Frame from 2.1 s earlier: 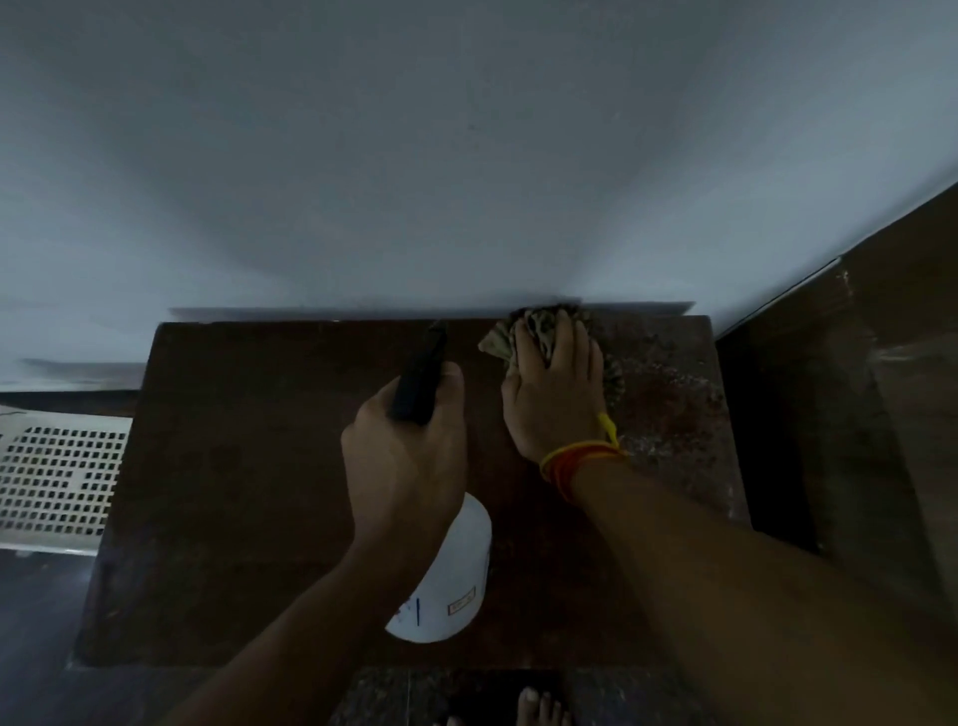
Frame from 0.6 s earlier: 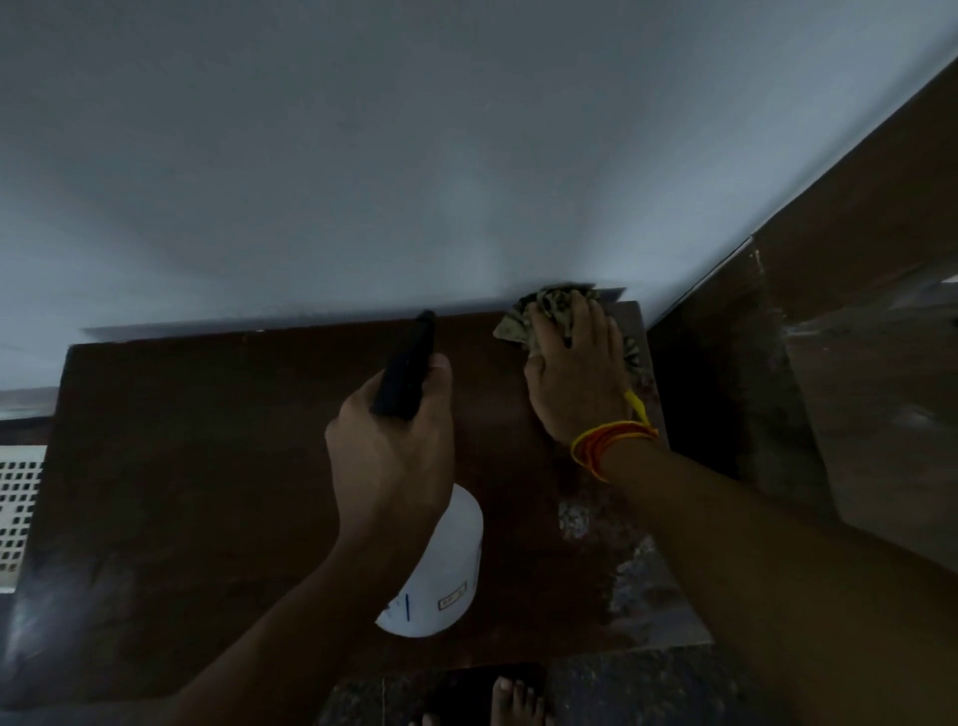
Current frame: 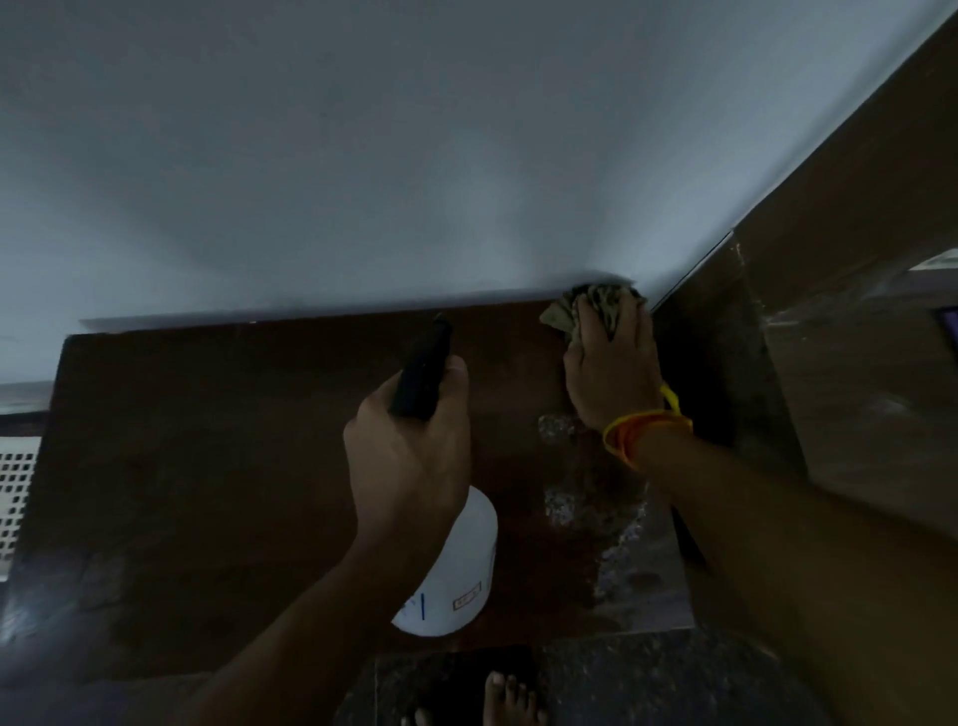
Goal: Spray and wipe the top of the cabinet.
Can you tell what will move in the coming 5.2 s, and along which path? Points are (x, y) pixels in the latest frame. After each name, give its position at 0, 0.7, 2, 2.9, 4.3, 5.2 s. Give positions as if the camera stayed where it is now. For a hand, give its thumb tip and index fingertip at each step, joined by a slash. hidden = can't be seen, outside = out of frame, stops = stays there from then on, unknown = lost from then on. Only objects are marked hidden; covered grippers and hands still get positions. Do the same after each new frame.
white spray bottle with black trigger: (461, 557) (438, 629) outside outside outside outside
olive striped cleaning cloth: (594, 311) (609, 386) (608, 421) (605, 542) (576, 574) (259, 613)
left hand: (460, 355)/(464, 395) (449, 408)/(451, 458) (453, 506)/(455, 564) (494, 610)/(499, 685) outside outside
right hand: (575, 345)/(587, 304) (591, 419)/(602, 376) (591, 462)/(601, 412) (578, 587)/(584, 522) (540, 620)/(558, 558) (216, 669)/(240, 593)

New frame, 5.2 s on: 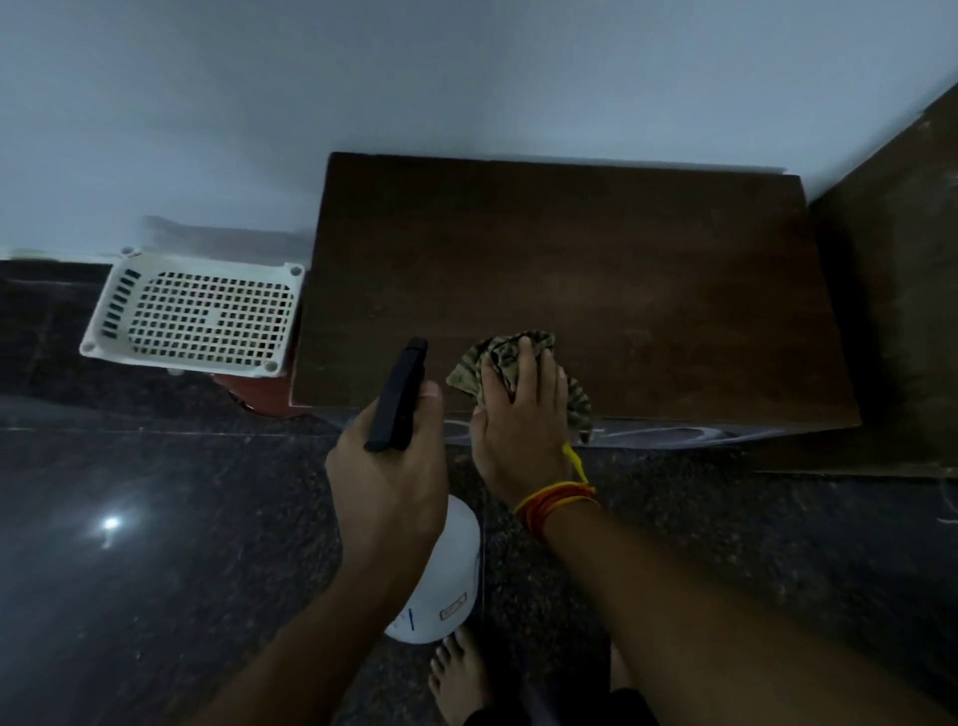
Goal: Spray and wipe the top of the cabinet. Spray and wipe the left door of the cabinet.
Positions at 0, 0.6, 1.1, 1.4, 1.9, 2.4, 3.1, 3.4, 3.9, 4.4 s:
white spray bottle with black trigger: (446, 566) (300, 576) (424, 639) (496, 653) (476, 627) (458, 600) (430, 608) (419, 616) (385, 618) (396, 635)
olive striped cleaning cloth: (512, 371) (400, 363) (475, 363) (536, 366) (546, 358) (520, 439) (506, 495) (490, 508) (490, 510) (510, 512)
left hand: (436, 380)/(445, 425) (282, 394)/(300, 440) (405, 455)/(414, 496) (470, 484)/(478, 523) (466, 519)/(468, 547) (448, 518)/(453, 549) (421, 534)/(426, 548) (409, 539)/(415, 561) (375, 539)/(380, 558) (418, 566)/(414, 575)
right hand: (480, 406)/(490, 359) (371, 411)/(375, 364) (489, 397)/(470, 355) (538, 394)/(533, 350) (543, 384)/(546, 341) (524, 452)/(557, 422) (506, 503)/(537, 480) (486, 514)/(515, 489) (485, 515)/(513, 489) (504, 516)/(535, 493)

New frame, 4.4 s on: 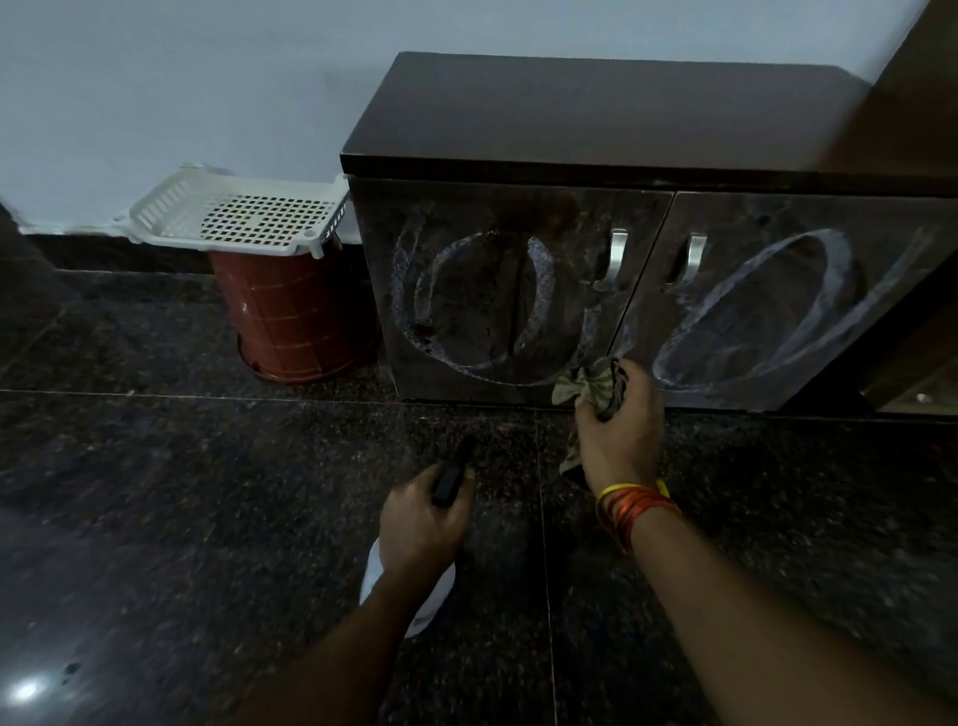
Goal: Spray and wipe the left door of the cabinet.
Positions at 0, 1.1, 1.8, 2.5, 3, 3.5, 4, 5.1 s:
white spray bottle with black trigger: (430, 588) (467, 505) (434, 455) (411, 452) (363, 442) (358, 443) (379, 437) (429, 427)
olive striped cleaning cloth: (593, 389) (582, 342) (493, 218) (489, 214) (403, 224) (449, 214) (407, 210) (535, 216)
left hand: (468, 472)/(459, 501) (465, 382)/(467, 417) (410, 343)/(419, 366) (383, 339)/(397, 359) (334, 327)/(349, 350) (328, 325)/(341, 347) (348, 326)/(361, 342) (401, 309)/(409, 340)
right hand: (586, 392)/(624, 357) (578, 351)/(621, 309) (490, 247)/(500, 178) (510, 243)/(502, 169) (402, 231)/(373, 181) (469, 225)/(453, 167) (421, 220)/(388, 168) (572, 219)/(566, 162)

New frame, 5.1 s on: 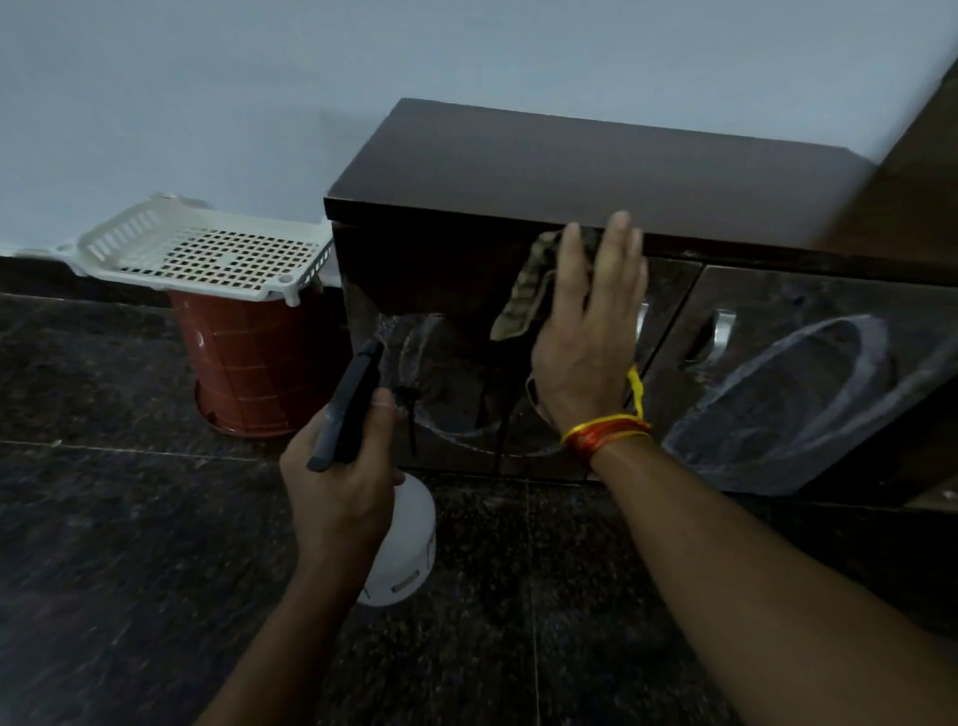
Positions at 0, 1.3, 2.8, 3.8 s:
white spray bottle with black trigger: (406, 537) (481, 533) (507, 539) (479, 540)
olive striped cleaning cloth: (543, 281) (645, 303) (613, 393) (577, 342)
left hand: (381, 385)/(388, 419) (463, 391)/(473, 420) (494, 396)/(503, 413) (462, 394)/(474, 426)
right hand: (586, 288)/(582, 225) (675, 332)/(676, 286) (631, 407)/(629, 382) (592, 355)/(611, 333)

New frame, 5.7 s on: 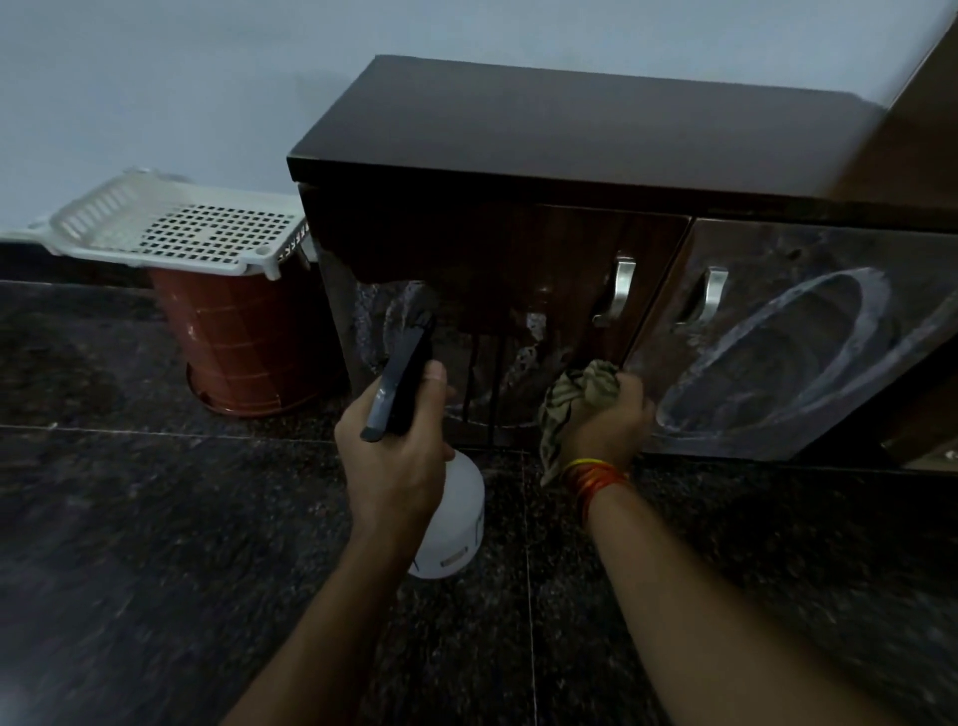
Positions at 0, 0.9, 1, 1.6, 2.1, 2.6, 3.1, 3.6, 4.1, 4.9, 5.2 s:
white spray bottle with black trigger: (452, 512) (418, 480) (416, 484) (386, 491) (360, 513) (364, 506) (345, 505) (329, 507) (335, 494) (323, 515) (316, 528)
olive striped cleaning cloth: (573, 404) (541, 333) (532, 321) (496, 333) (408, 315) (368, 260) (361, 321) (373, 374) (374, 411) (407, 436) (450, 442)
left hand: (432, 364)/(451, 386) (416, 342)/(426, 372) (412, 348)/(421, 377) (358, 355)/(376, 381) (338, 379)/(352, 396) (330, 376)/(347, 396) (301, 373)/(326, 386) (282, 376)/(310, 390) (277, 370)/(303, 379) (283, 387)/(308, 405) (284, 397)/(310, 411)
right hand: (583, 398)/(611, 374) (542, 359)/(570, 310) (533, 359)/(546, 308) (520, 351)/(480, 319) (437, 333)/(388, 303) (397, 283)/(347, 238) (386, 339)/(339, 301) (400, 392)/(357, 359) (401, 434)/(366, 406) (441, 454)/(397, 434) (473, 457)/(436, 436)

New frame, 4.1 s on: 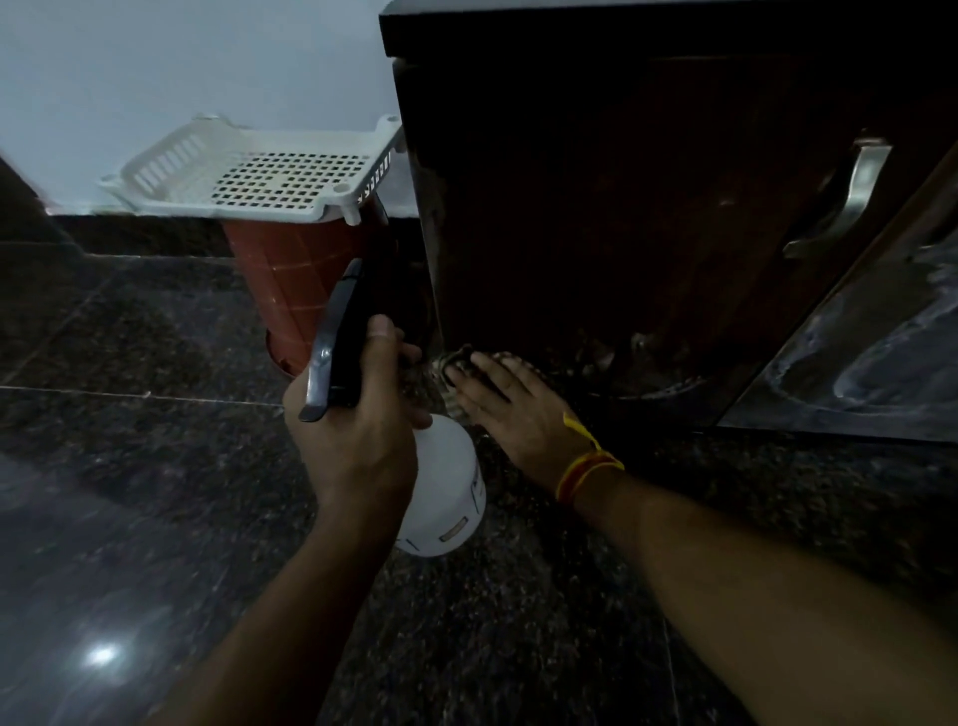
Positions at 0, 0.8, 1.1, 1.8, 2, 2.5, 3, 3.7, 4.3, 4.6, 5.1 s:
white spray bottle with black trigger: (445, 482) (433, 509) (428, 529) (438, 517) (427, 509) (410, 524) (423, 523) (525, 531) (580, 526) (595, 514) (578, 516)
olive striped cleaning cloth: (464, 379) (499, 408) (551, 415) (438, 281) (416, 184) (441, 279) (469, 405) (539, 395) (656, 379) (552, 331) (657, 318)
left hand: (369, 319)/(398, 333) (377, 342)/(407, 366) (380, 354)/(413, 374) (390, 332)/(406, 355) (355, 325)/(392, 349) (351, 348)/(382, 369) (370, 365)/(391, 390) (502, 362)/(511, 384) (567, 356)/(570, 374) (569, 355)/(575, 387) (554, 340)/(564, 359)
right hand: (495, 406)/(456, 373) (539, 429)/(488, 405) (579, 433)/(534, 408) (463, 313)/(415, 256) (453, 217)/(400, 144) (466, 311)/(418, 258) (492, 428)/(444, 403) (584, 422)/(533, 392) (681, 396)/(643, 360) (551, 370)/(516, 330) (673, 347)/(657, 292)

